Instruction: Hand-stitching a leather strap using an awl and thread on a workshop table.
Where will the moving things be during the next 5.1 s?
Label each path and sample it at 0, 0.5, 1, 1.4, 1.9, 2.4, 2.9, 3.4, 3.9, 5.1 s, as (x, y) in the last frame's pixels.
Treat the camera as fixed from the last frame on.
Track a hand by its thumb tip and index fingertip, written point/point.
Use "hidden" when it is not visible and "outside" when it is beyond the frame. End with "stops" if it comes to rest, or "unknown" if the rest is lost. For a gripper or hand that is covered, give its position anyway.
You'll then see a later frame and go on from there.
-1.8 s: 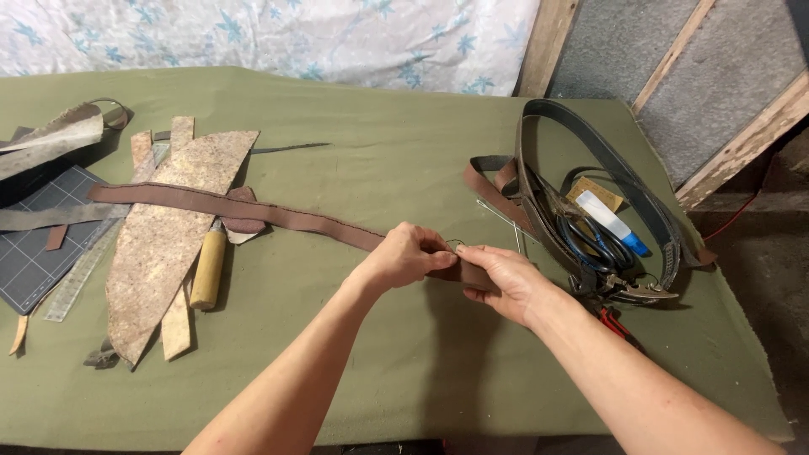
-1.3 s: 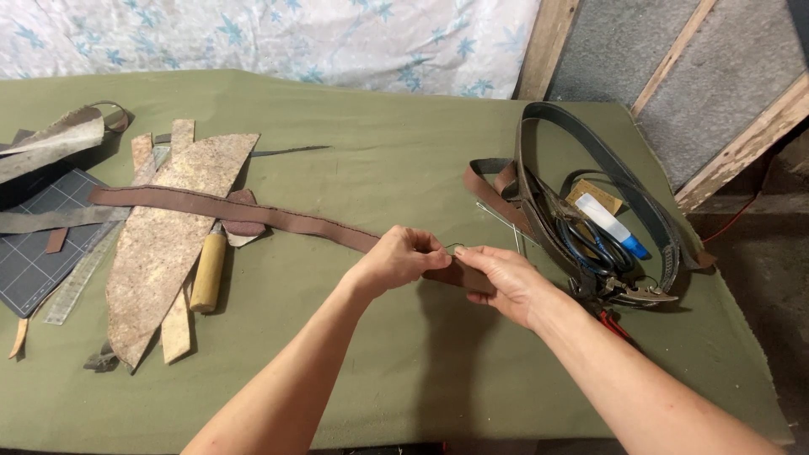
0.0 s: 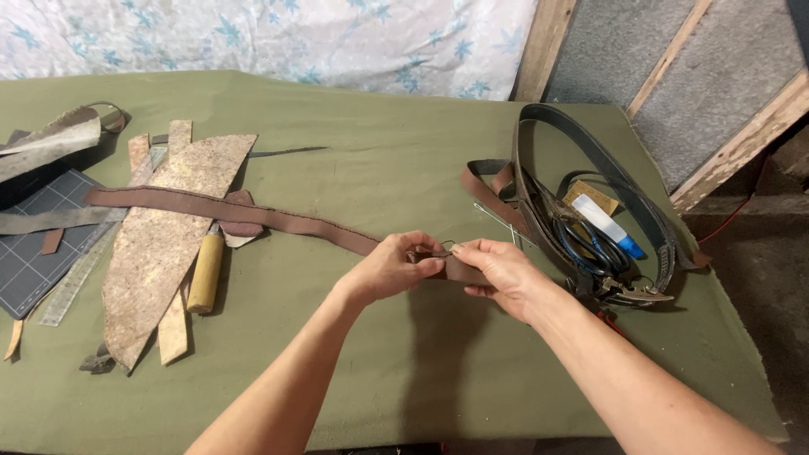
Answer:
long brown leather strap: (297, 224) (300, 227) (290, 223) (303, 230) (300, 233) (296, 230) (300, 231) (291, 236) (292, 237) (295, 248)
black stitching thread: (447, 244) (462, 252) (462, 252) (462, 252) (462, 252) (462, 252) (462, 252) (457, 241) (451, 239) (448, 223)
left hand: (443, 267)/(441, 252) (397, 257)/(371, 234) (340, 238)/(326, 216) (283, 247)/(304, 222) (279, 239)/(288, 221) (410, 235)/(414, 225) (456, 270)/(461, 262) (444, 259)/(448, 252) (447, 253)/(449, 247) (432, 227)/(438, 231)
right hand: (452, 248)/(457, 255) (482, 265)/(482, 270) (485, 273)/(482, 278) (482, 277)/(480, 275) (478, 273)/(477, 274) (478, 270)/(478, 275) (474, 263)/(473, 266) (461, 240)/(468, 246) (459, 235)/(464, 240) (453, 232)/(457, 227)

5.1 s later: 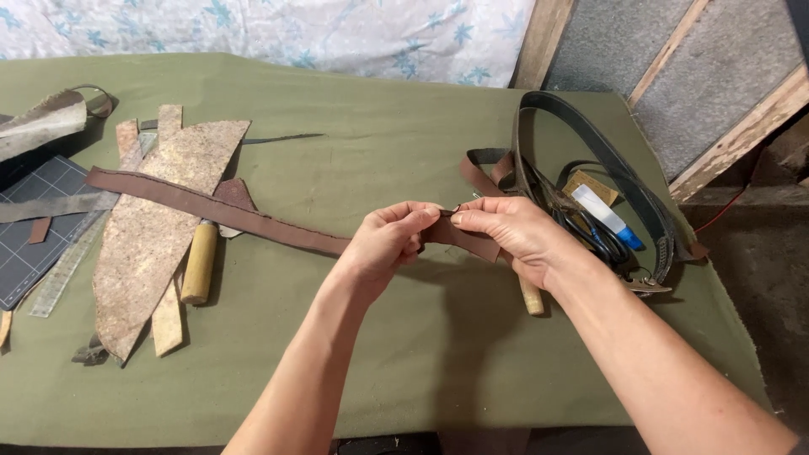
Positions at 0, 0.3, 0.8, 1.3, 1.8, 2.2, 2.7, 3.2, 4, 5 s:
black stitching thread: (449, 211) (446, 210) (433, 237) (437, 221) (442, 213) (447, 215) (438, 231) (468, 251) (458, 255) (493, 258)
left hand: (434, 215)/(439, 218) (435, 219)/(437, 218) (421, 213)/(427, 213) (416, 212)/(422, 209) (423, 216)/(427, 207) (428, 215)/(426, 212) (426, 218)/(428, 215) (420, 225)/(419, 199) (424, 222)/(430, 209) (297, 242)/(295, 230)
right hand: (454, 220)/(458, 215) (454, 220)/(454, 211) (462, 202)/(464, 201) (474, 197)/(478, 193) (482, 206)/(484, 202) (489, 213)/(491, 211) (447, 221)/(441, 213) (449, 219)/(441, 214) (453, 224)/(454, 226) (486, 220)/(486, 223)

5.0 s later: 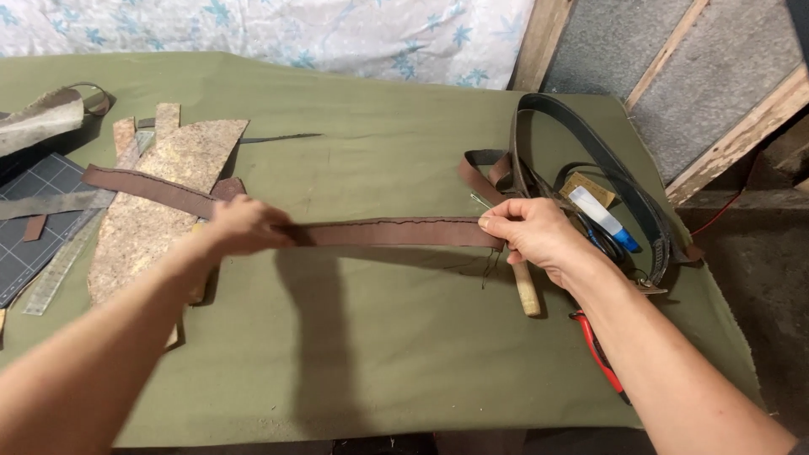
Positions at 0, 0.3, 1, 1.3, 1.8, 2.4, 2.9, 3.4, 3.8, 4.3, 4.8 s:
long brown leather strap: (293, 235) (279, 215) (227, 240) (231, 260) (239, 256) stops
black stitching thread: (489, 260) (488, 264) (460, 273) (450, 276) (450, 279) (445, 266) (447, 261) (435, 262) (442, 271) (441, 276) (445, 262)
left hand: (293, 244)/(292, 232) (188, 214)/(168, 214) unknown
right hand: (482, 223)/(482, 226) (481, 228)/(482, 234) (436, 265)/(434, 259) (453, 268)/(448, 263) (463, 261)/(451, 248) (458, 254)/(455, 239) (459, 243)/(454, 226) (443, 265)/(455, 249) (448, 258)/(454, 252) (448, 259)/(461, 244) (458, 266)/(461, 255)

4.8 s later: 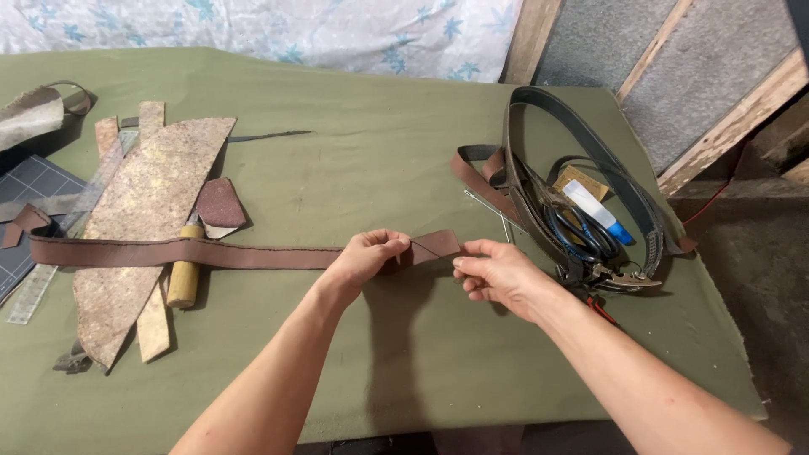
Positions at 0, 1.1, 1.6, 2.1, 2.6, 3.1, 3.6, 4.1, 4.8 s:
black stitching thread: (442, 259) (449, 264) (445, 268) (455, 290) (454, 295) (455, 295) (455, 294) (457, 293) (450, 275)
left hand: (413, 244)/(415, 248) (402, 244)/(411, 246) (408, 245)/(415, 247) (408, 246)/(415, 249) (399, 256)/(409, 247) (410, 264)/(414, 249) (400, 268)/(414, 247) (421, 264)/(421, 259) (411, 243)/(411, 242)
right hand: (455, 263)/(458, 251) (468, 275)/(467, 281) (467, 284)/(465, 284) (424, 252)/(423, 246) (428, 257)/(424, 260) (439, 261)/(435, 259) (437, 259)/(432, 259) (436, 262)/(429, 255) (476, 293)/(482, 274)

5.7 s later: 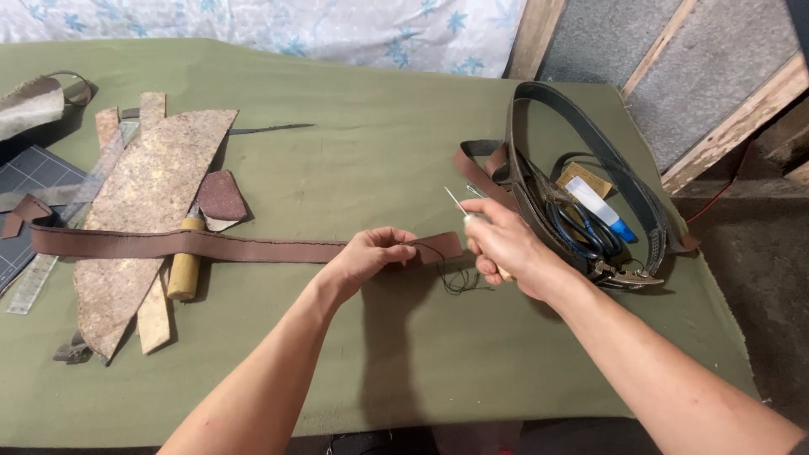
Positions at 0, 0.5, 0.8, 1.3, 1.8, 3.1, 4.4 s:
awl with pale wooden handle: (479, 233) (464, 265) (462, 275) (462, 289) (469, 291) (469, 285) (457, 286)
right hand: (472, 224)/(468, 210) (447, 244)/(443, 232) (445, 258)/(442, 231) (441, 270)/(436, 240) (447, 268)/(435, 240) (445, 266)/(435, 240) (436, 266)/(432, 242)

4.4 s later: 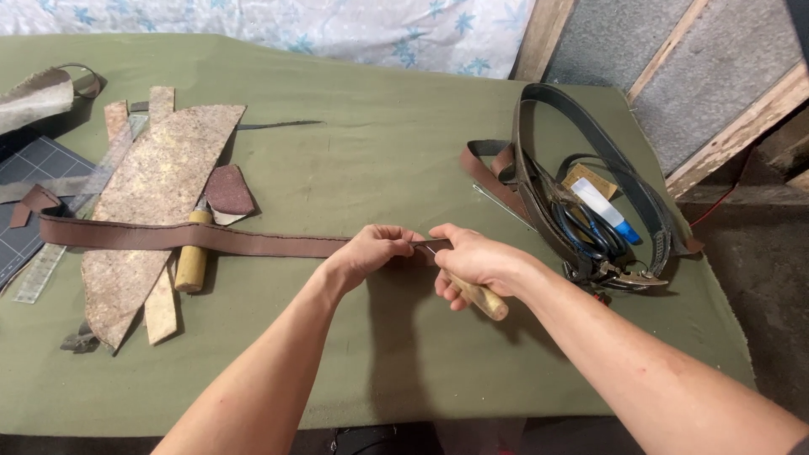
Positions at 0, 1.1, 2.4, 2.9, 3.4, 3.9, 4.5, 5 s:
awl with pale wooden handle: (464, 282) (461, 289) (462, 291) (463, 296) (464, 295) (461, 296) (455, 296) (460, 285)
left hand: (414, 253)/(427, 246) (427, 246)/(426, 244) (424, 242)/(425, 240) (422, 242)/(424, 240) (424, 243)/(425, 246) (422, 246)/(417, 243) (423, 248)/(413, 253) (421, 216)/(422, 232)
right hand: (442, 262)/(438, 239) (442, 255)/(436, 242) (442, 257)/(434, 245) (443, 258)/(433, 245) (443, 255)/(435, 242) (441, 254)/(429, 245) (433, 254)/(423, 245) (434, 246)/(427, 231)

